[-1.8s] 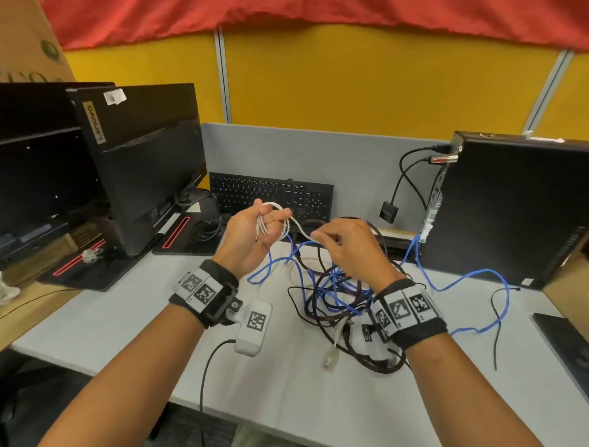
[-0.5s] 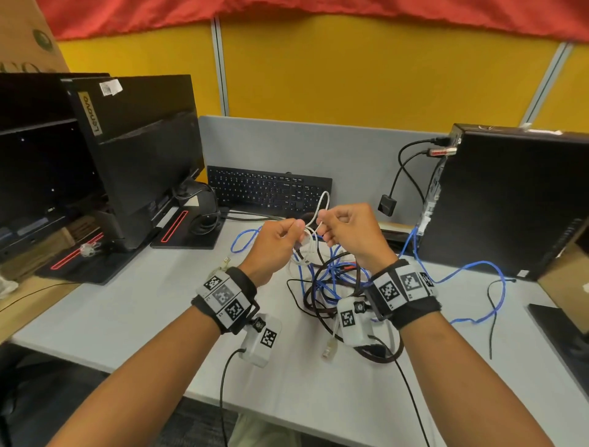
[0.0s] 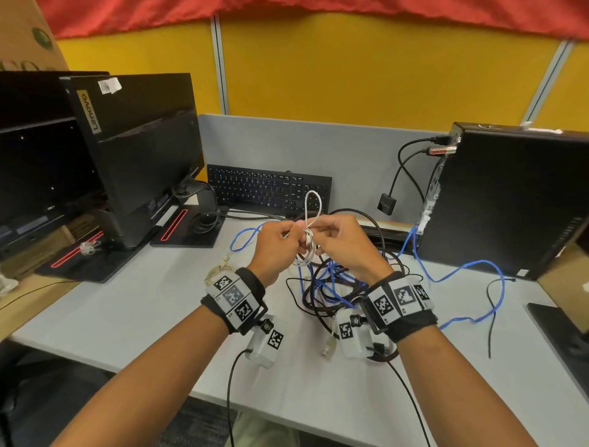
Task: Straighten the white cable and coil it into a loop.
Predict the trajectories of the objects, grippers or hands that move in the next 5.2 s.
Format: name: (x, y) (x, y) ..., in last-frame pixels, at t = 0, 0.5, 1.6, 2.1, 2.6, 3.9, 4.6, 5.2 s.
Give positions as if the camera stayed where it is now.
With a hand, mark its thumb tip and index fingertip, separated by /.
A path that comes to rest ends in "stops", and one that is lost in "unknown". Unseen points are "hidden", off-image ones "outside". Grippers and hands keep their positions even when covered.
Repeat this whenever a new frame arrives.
white cable: (309, 230) (290, 219) (297, 243) (308, 222) (306, 226) (312, 240) (307, 221) (310, 225)
left hand: (300, 222)/(307, 240) (278, 213)/(290, 228) (293, 232)/(299, 245) (293, 217)/(300, 211) (292, 214)/(297, 209) (299, 249)/(301, 247) (303, 237)/(305, 240) (308, 243)/(309, 244)
right hand: (310, 233)/(299, 228) (307, 231)/(306, 233) (382, 179)/(375, 178) (316, 221)/(312, 223) (300, 229)/(299, 240) (347, 189)/(344, 187) (325, 229)/(320, 229) (316, 229)/(318, 219)

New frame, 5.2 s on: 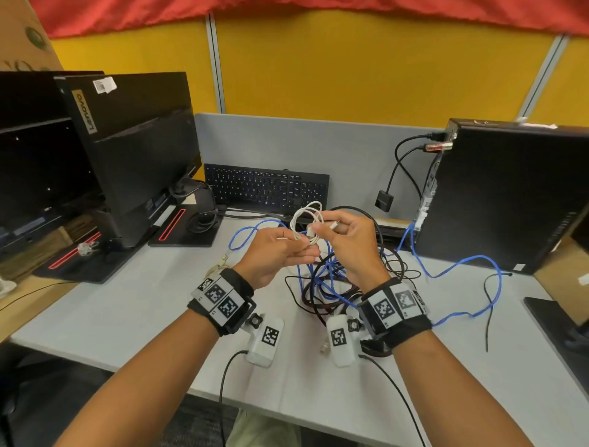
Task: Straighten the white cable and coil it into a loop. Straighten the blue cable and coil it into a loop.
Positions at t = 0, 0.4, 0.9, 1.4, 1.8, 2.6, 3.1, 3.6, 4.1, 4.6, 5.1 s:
white cable: (307, 222) (305, 223) (300, 233) (301, 239) (298, 239) (212, 281) (214, 283) stops
blue ethernet cable: (328, 277) (328, 277) (328, 277) (328, 277) (328, 277) (328, 277) (328, 277) (327, 283) (340, 260) (327, 266) (327, 258)
tangle of black and dark brown cables: (338, 288) (338, 288) (338, 288) (338, 288) (338, 288) (338, 288) (338, 288) (343, 279) (344, 284) (336, 278) (335, 270)
left hand: (306, 241)/(307, 242) (303, 241)/(309, 239) (301, 235)/(303, 213) (290, 230)/(297, 232) (293, 242)/(292, 220) (208, 274)/(203, 273) (296, 290)/(292, 289) (312, 280)/(304, 287) (302, 243)/(303, 236) (297, 251)/(310, 254) (305, 236)/(316, 232)
right hand: (314, 226)/(316, 217) (316, 221)/(308, 216) (303, 228)/(298, 229) (309, 226)/(308, 220) (303, 221)/(302, 217) (271, 265)/(274, 263) (314, 264)/(314, 263) (335, 291)/(334, 292) (360, 218)/(352, 221) (342, 252)/(340, 249) (342, 239)/(337, 221)

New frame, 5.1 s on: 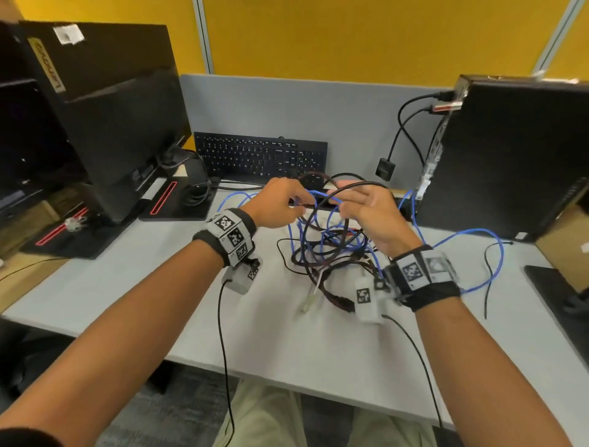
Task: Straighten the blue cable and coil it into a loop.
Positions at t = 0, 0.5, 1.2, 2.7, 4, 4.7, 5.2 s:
blue ethernet cable: (327, 226) (321, 222) (300, 159) (256, 160) (229, 135) (272, 171) (228, 158)
tangle of black and dark brown cables: (334, 240) (339, 243) (334, 255) (331, 260) stops
left hand: (302, 206)/(314, 201) (280, 172)/(289, 166) (286, 149)/(292, 127) (277, 209)/(279, 218) (252, 133)/(273, 161) (256, 224)/(251, 219) (259, 179)/(272, 185)
right hand: (341, 209)/(336, 190) (363, 192)/(359, 199) (308, 174)/(299, 171) (279, 193)/(301, 194) (269, 180)/(258, 170) (313, 186)/(307, 186) (260, 219)/(253, 217)

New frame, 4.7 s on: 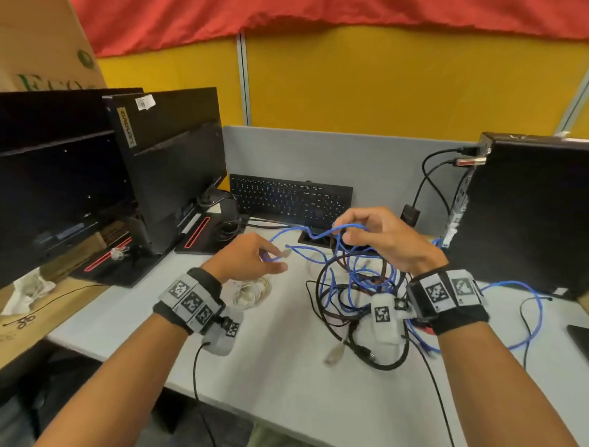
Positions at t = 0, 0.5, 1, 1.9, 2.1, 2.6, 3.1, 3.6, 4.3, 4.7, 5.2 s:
blue ethernet cable: (318, 238) (286, 230) (295, 235) (319, 236) (314, 213) (306, 214) (311, 213) (301, 214) (330, 177) (346, 179) (303, 202)
left hand: (285, 265)/(280, 259) (290, 224)/(302, 230) (304, 235)/(288, 238) (308, 244)/(314, 253) (301, 228)/(314, 216) (298, 240)/(289, 231) (287, 214)/(297, 233) (281, 219)/(286, 238) (295, 181)/(301, 191) (342, 185)/(350, 196) (307, 175)/(306, 196)
right hand: (341, 234)/(336, 233) (290, 262)/(283, 259) (306, 274)/(311, 245) (311, 220)/(332, 235) (319, 223)/(332, 227) (319, 227)/(327, 249) (318, 230)/(325, 249) (314, 228)/(332, 240) (392, 121)/(379, 135) (393, 104)/(379, 111) (320, 214)/(325, 219)

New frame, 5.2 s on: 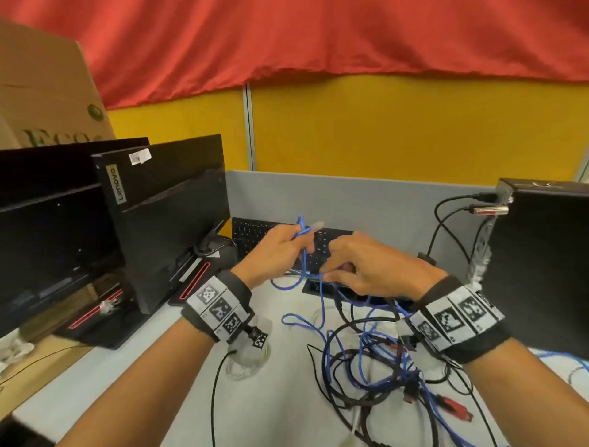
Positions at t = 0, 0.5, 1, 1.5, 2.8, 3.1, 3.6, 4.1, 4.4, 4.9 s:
blue ethernet cable: (304, 260) (290, 250) (299, 254) (309, 237) (302, 244) (274, 236) (254, 219) (293, 254) (286, 241) (289, 246)
left hand: (308, 230)/(308, 253) (313, 234)/(294, 252) (306, 232)/(323, 237) (309, 220)/(320, 227) (298, 221)/(285, 255) (255, 200)/(252, 228) (226, 197)/(230, 215) (290, 220)/(295, 253) (261, 204)/(271, 237) (293, 230)/(296, 232)
right hand: (323, 274)/(329, 279) (308, 230)/(303, 235) (307, 229)/(294, 219) (312, 213)/(317, 221) (290, 242)/(303, 247) (301, 225)/(306, 219) (301, 246)/(296, 251) (282, 256)/(286, 226) (279, 238)/(305, 248) (304, 241)/(299, 203)

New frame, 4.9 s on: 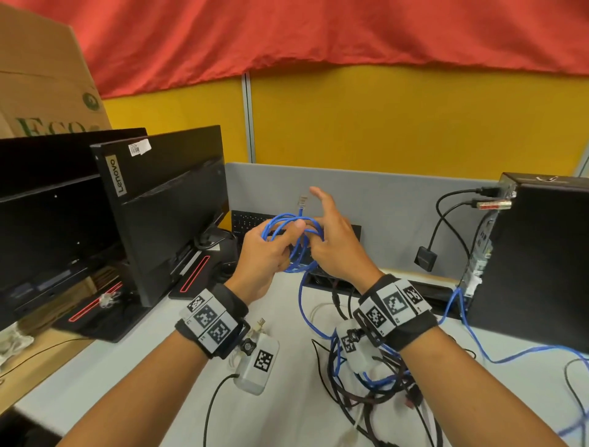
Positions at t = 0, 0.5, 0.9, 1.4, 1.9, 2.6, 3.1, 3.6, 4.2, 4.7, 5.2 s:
blue ethernet cable: (293, 240) (289, 255) (257, 217) (293, 251) (264, 221) (308, 262) (282, 231) (311, 253) (288, 236) (311, 237) (343, 245)
left hand: (297, 223)/(299, 225) (293, 224)/(301, 225) (235, 187)/(246, 197) (293, 223)/(292, 238) (239, 193)/(255, 198) (308, 230)/(312, 244) (266, 200)/(272, 210) (324, 243)/(318, 247) (304, 214)/(293, 218) (331, 221)/(319, 223) (341, 206)/(350, 222)
right hand: (308, 234)/(303, 196) (295, 233)/(290, 200) (295, 275)/(288, 265) (289, 253)/(317, 237) (324, 256)/(309, 248) (316, 250)/(332, 236) (353, 259)/(335, 243) (315, 286)/(315, 288) (389, 287)/(399, 284) (401, 281)/(394, 245) (340, 242)/(345, 217)

